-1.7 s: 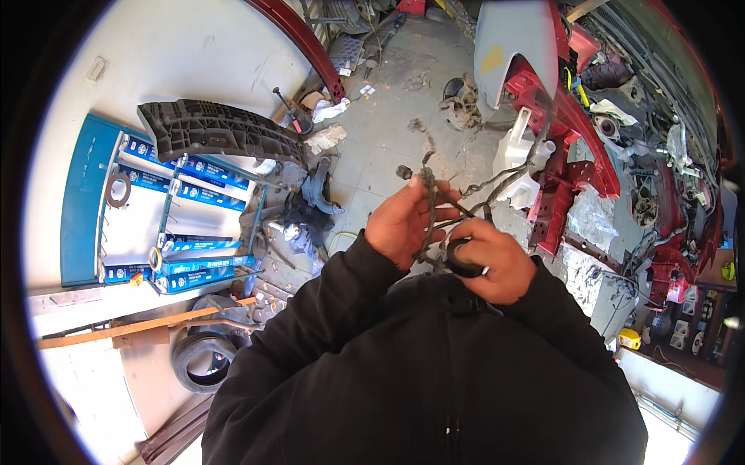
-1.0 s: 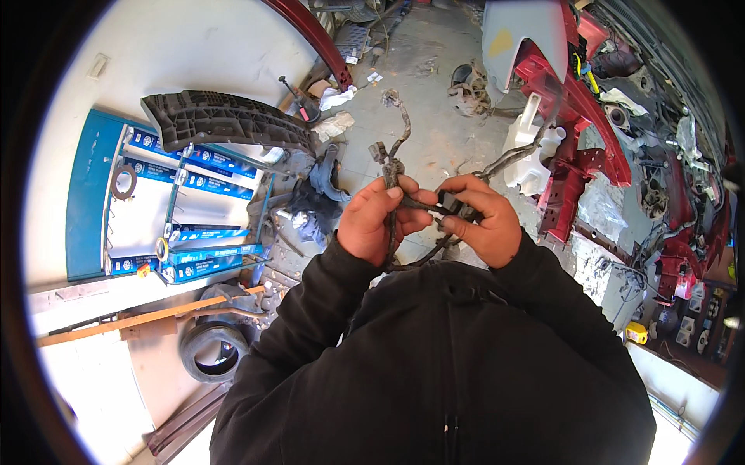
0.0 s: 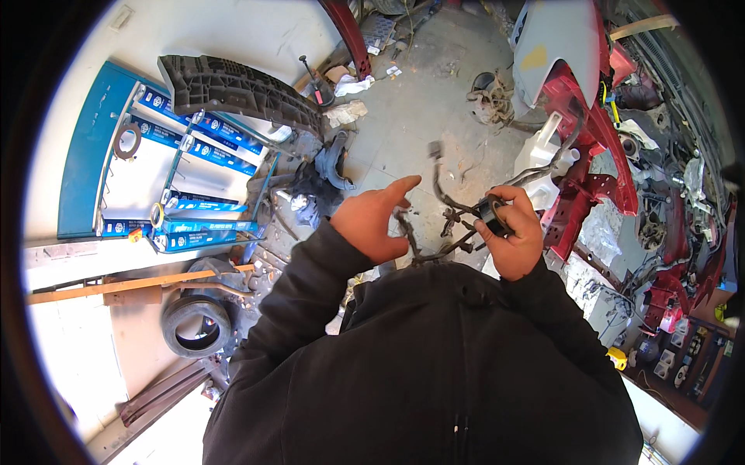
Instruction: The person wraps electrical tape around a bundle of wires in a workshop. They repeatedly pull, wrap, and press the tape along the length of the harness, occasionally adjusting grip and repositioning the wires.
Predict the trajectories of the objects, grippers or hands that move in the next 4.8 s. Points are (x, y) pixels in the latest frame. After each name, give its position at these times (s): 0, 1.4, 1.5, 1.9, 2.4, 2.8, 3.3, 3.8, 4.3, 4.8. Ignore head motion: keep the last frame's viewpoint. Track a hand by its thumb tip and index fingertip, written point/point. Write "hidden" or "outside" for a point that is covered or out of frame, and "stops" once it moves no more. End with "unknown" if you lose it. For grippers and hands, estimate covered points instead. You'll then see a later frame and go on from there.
black electrical tape roll: (494, 216) (477, 214) (497, 208) (497, 220) (494, 212) (467, 206) (424, 209) (437, 186) (463, 163) (523, 199)
black wiring harness: (468, 215) (467, 230) (471, 227) (474, 230) (477, 218) (444, 200) (449, 184) (434, 219) (443, 205) (467, 192)
left hand: (397, 233)/(411, 185) (416, 249)/(434, 246) (397, 244)/(409, 238) (280, 150)/(284, 151) (424, 218)/(420, 175) (414, 231)/(413, 219) (409, 231)/(401, 220) (419, 258)/(415, 251) (386, 238)/(387, 236) (369, 232)/(373, 231)
right hand: (479, 225)/(491, 217) (472, 217)/(475, 226) (481, 218)/(482, 225) (486, 226)/(489, 232) (488, 218)/(482, 224) (457, 230)/(459, 205) (417, 221)/(421, 218) (436, 194)/(443, 191) (454, 169)/(454, 168) (515, 207)/(519, 206)

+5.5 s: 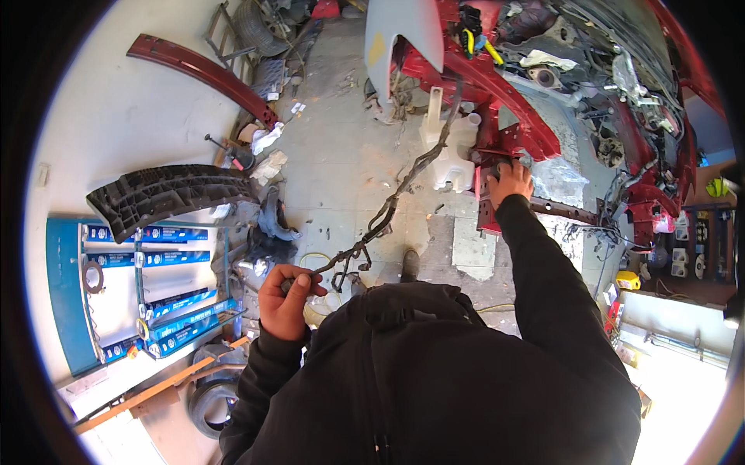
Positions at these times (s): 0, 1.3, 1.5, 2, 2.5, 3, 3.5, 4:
black wiring harness: (387, 214) (329, 243) (333, 249) (304, 216) (314, 233) (338, 232) (342, 232) (346, 235)
left hand: (305, 275)/(309, 274) (288, 283)/(288, 283) (289, 278)/(288, 279) (253, 275)/(256, 281) (271, 304)/(280, 315) (303, 260)/(327, 272) (317, 264)/(313, 258) (311, 268)/(326, 275)
right hand: (492, 179)/(503, 167) (332, 275)/(333, 274) (340, 282)/(345, 281) (392, 251)/(395, 228) (321, 231)/(316, 241) (337, 249)/(337, 256) (333, 247)/(341, 262) (337, 258)/(339, 263)

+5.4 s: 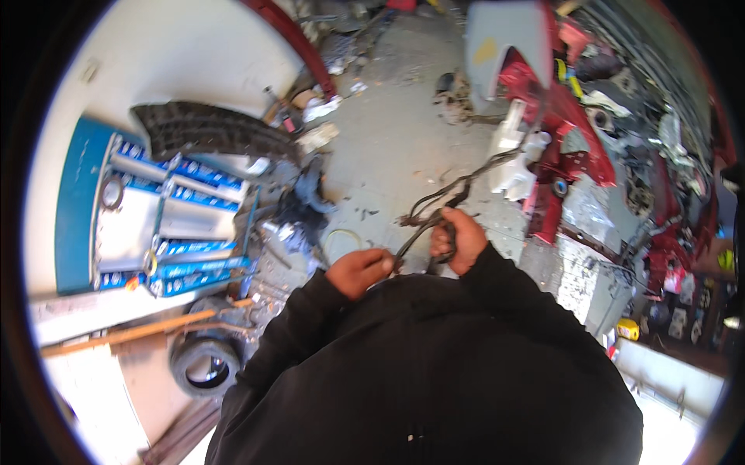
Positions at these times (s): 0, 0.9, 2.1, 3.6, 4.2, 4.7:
black electrical tape roll: (560, 187) (517, 189) (439, 240) (433, 327) (422, 334) (417, 332)
black wiring harness: (451, 199) (443, 198) (443, 204) (445, 232) (444, 243) (444, 242)
left hand: (385, 259)/(390, 266) (389, 253)/(390, 233) (413, 252)/(414, 240) (388, 304)/(394, 300) (392, 321)/(385, 298) (400, 323)/(397, 300)
right hand: (444, 209)/(443, 224) (511, 203)/(516, 196) (439, 262)/(446, 243) (422, 305)/(416, 308) (405, 309)/(404, 315) (402, 302)/(401, 310)

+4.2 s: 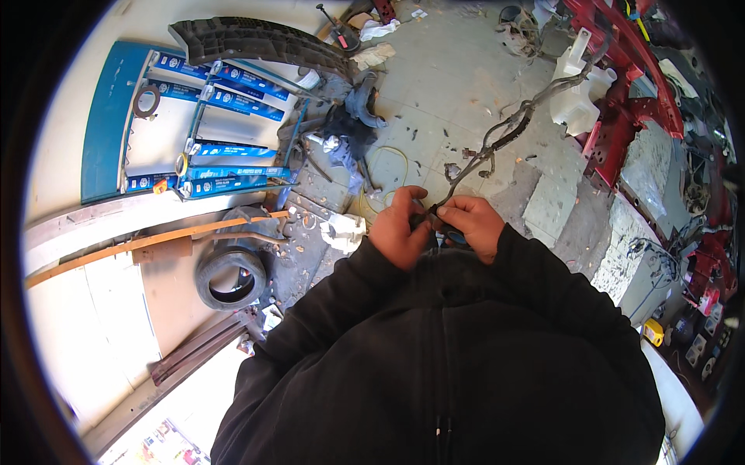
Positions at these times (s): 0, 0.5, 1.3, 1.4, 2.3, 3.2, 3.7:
black electrical tape roll: (455, 236) (451, 234) (445, 228) (445, 228) (452, 251) (437, 210) (409, 194)
black wiring harness: (495, 142) (495, 140) (493, 138) (492, 138) (513, 144) (501, 136) (493, 135)
left hand: (423, 223)/(420, 194) (432, 225)/(432, 195) (427, 217)/(420, 217) (426, 217)/(420, 220) (432, 239)/(438, 224) (421, 217)/(420, 219) (414, 232)/(417, 247)
right hand: (440, 211)/(439, 220) (438, 204)/(436, 215) (433, 212)/(431, 207) (432, 213)/(429, 206) (424, 207)/(386, 183) (435, 224)/(427, 200) (421, 211)/(412, 177)

